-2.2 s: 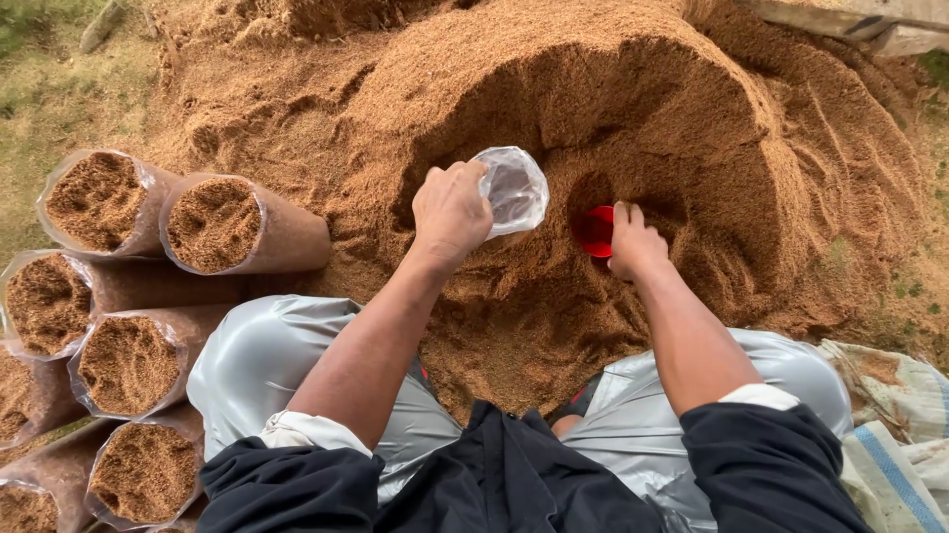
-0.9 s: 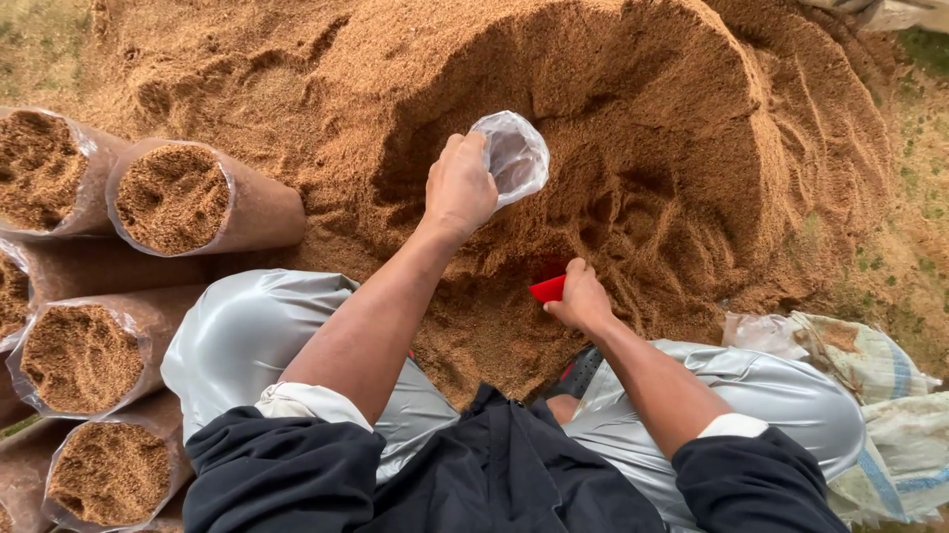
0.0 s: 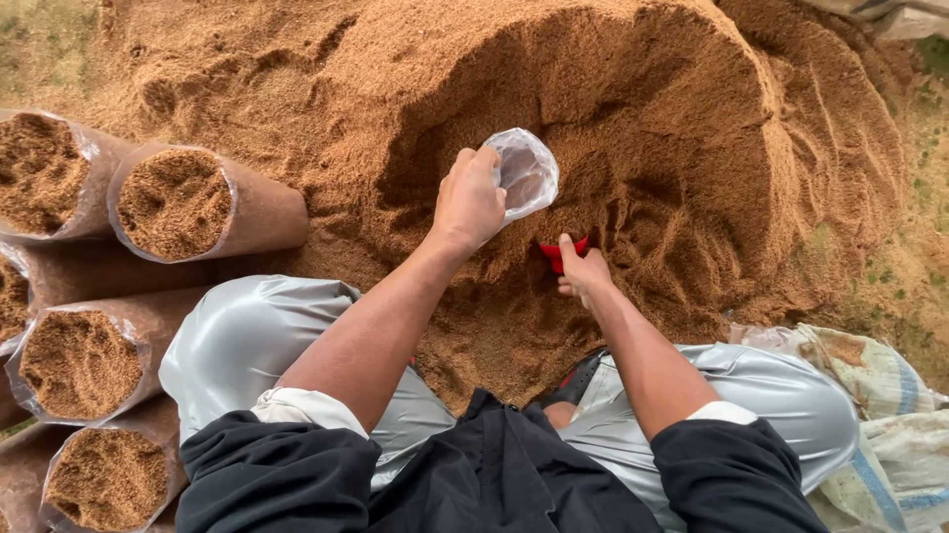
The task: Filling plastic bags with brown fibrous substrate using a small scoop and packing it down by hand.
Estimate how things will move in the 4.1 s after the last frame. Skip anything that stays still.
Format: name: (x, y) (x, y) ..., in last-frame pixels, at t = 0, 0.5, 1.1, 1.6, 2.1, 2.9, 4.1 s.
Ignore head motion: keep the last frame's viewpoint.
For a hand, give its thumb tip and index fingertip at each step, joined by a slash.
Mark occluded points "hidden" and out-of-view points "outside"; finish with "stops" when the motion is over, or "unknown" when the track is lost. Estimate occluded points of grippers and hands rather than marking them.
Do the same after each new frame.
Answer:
small red plastic scoop: (560, 252) (570, 240) (598, 165) (571, 158) (599, 139) (606, 169) (609, 140)
left hand: (499, 195)/(496, 170) (509, 190)/(501, 151) (515, 189)/(507, 139) (520, 192)/(515, 139) (524, 189)/(507, 138) stops
right hand: (564, 237)/(588, 256) (584, 231)/(587, 235) (611, 170)/(613, 161) (549, 175)/(586, 140) (595, 158)/(631, 132) (600, 179)/(624, 179) (590, 164)/(634, 130)

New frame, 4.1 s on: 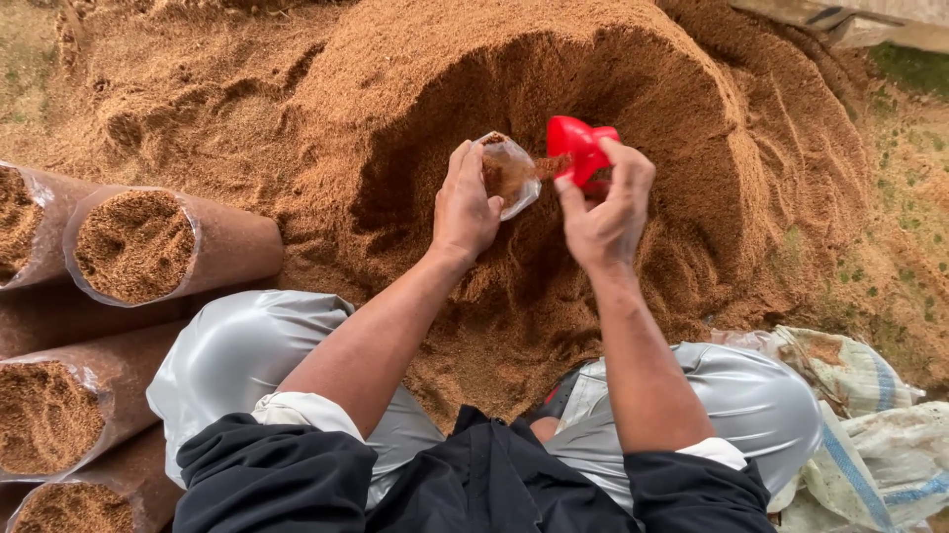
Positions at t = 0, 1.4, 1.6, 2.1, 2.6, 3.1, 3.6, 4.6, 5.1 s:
small red plastic scoop: (578, 150) (584, 169) (570, 158) (517, 171) (582, 137) (605, 163) (577, 173) (510, 172) (562, 145)
right hand: (561, 173)/(601, 139) (595, 172)/(594, 163) (586, 163)/(589, 151) (507, 189)/(532, 159) (576, 154)/(609, 140) (586, 172)/(620, 171) (578, 177)/(588, 175) (502, 195)/(520, 159) (543, 171)/(586, 147)

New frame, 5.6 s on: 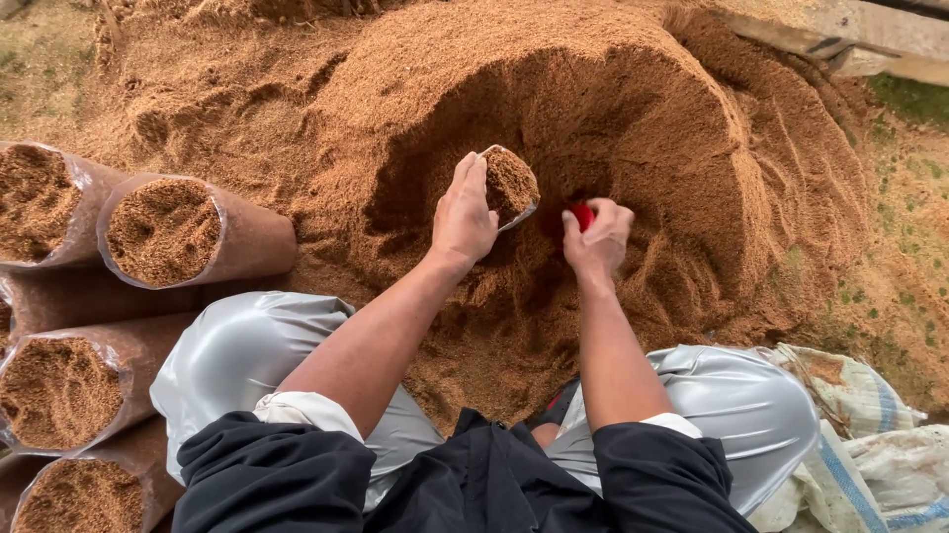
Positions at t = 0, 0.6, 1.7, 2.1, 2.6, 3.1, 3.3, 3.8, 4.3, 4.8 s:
clear plastic bag: (509, 187) (512, 183) (510, 196) (510, 197) (496, 206) (520, 185) (522, 170) (518, 182) (526, 183) (523, 188)
small red plastic scoop: (577, 218) (561, 277) stops
left hand: (491, 218)/(479, 160) (475, 208)/(480, 149) (473, 225)/(490, 171) (472, 225)/(492, 171) (467, 220)/(474, 174) (454, 226)/(451, 223) (481, 238)/(473, 240) (482, 236)/(465, 212) (477, 220)/(478, 219) (469, 222)/(478, 225)
right hand: (566, 215)/(589, 207) (548, 184)/(549, 182) (535, 203)/(552, 194) (543, 203)/(548, 196) (510, 213)/(523, 193) (534, 194)/(538, 202) (538, 187)/(549, 199) (527, 188)/(541, 202) (542, 174)/(549, 185) (526, 196)/(541, 199)

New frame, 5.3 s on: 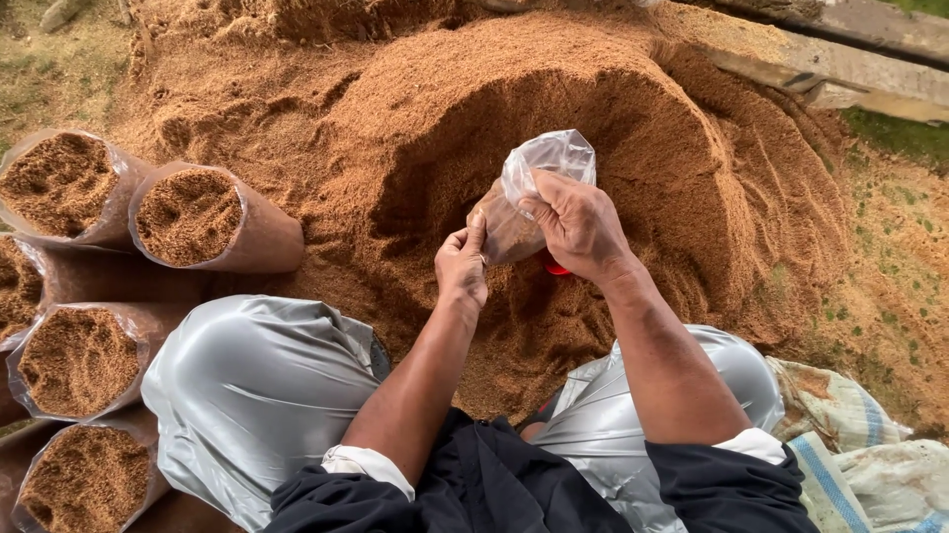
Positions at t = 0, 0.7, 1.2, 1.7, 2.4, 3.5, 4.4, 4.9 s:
clear plastic bag: (525, 200) (544, 189) (554, 183) (543, 181) (534, 210) (535, 210) (535, 202) (539, 200)
left hand: (476, 214)/(476, 231) (505, 239)/(468, 212) (502, 243)/(505, 242) (485, 227)/(500, 230) (479, 235)/(488, 228) (475, 226)/(481, 237) (483, 228)/(467, 229) (492, 235)/(472, 214)
right hand: (524, 198)/(530, 200) (562, 165)/(567, 164) (580, 149)/(577, 170) (563, 174)/(568, 185) (550, 258)/(552, 205) (555, 224)/(587, 240) (572, 205)/(562, 200) (576, 200)/(575, 206)

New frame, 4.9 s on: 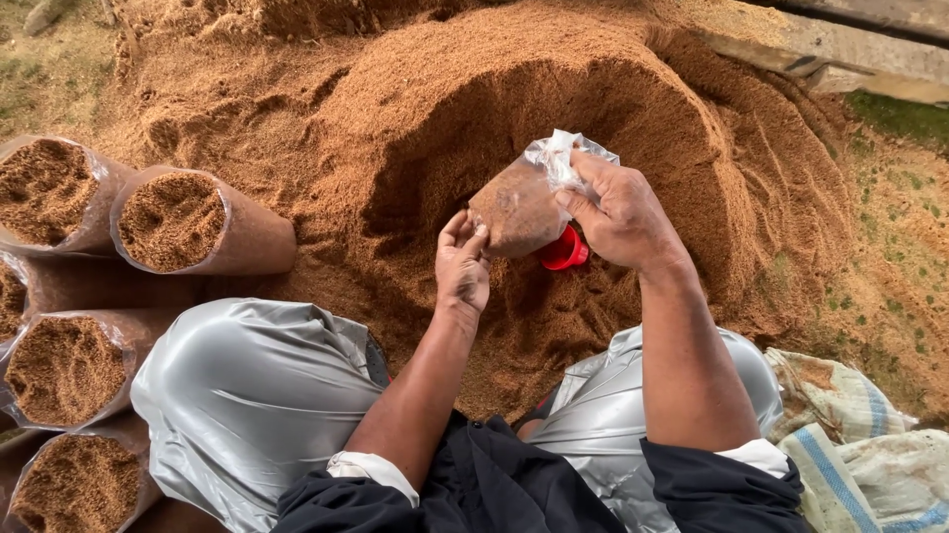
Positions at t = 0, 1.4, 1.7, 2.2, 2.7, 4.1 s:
clear plastic bag: (531, 195) (522, 211) (521, 212) (518, 213) (511, 218) (497, 255)
left hand: (485, 232)/(464, 210) (456, 218)/(474, 221) (465, 223)/(457, 221) (464, 216)/(472, 230) (445, 215)/(465, 226) (475, 234)/(472, 246)
right hand: (568, 195)/(567, 201) (540, 222)/(531, 201) (526, 254)/(543, 208) (538, 221)/(540, 237) (525, 222)/(529, 237) (496, 284)/(491, 270)

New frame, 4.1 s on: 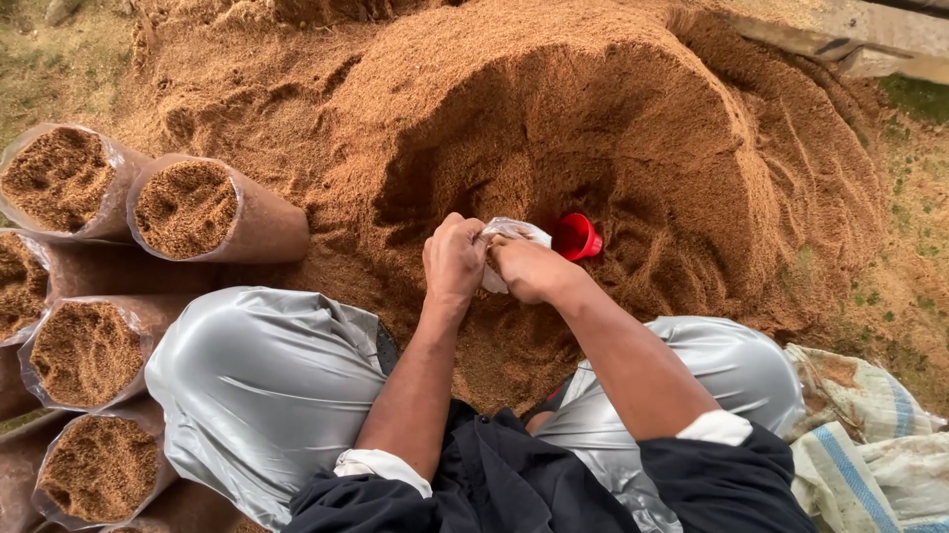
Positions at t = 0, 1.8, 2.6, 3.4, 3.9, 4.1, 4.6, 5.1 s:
left hand: (485, 227)/(483, 240) (480, 246)/(471, 244) (482, 254)/(476, 229) (475, 241)/(474, 221) (487, 241)/(483, 241) (482, 232)/(483, 239) (488, 235)/(488, 248) (467, 235)/(463, 235)
right hand: (508, 277)/(503, 263) (507, 284)/(506, 277) (482, 255)/(479, 263) (539, 261)/(558, 240) (520, 215)/(516, 218) (512, 272)/(511, 272) (478, 258)/(476, 253) (511, 256)/(522, 234)

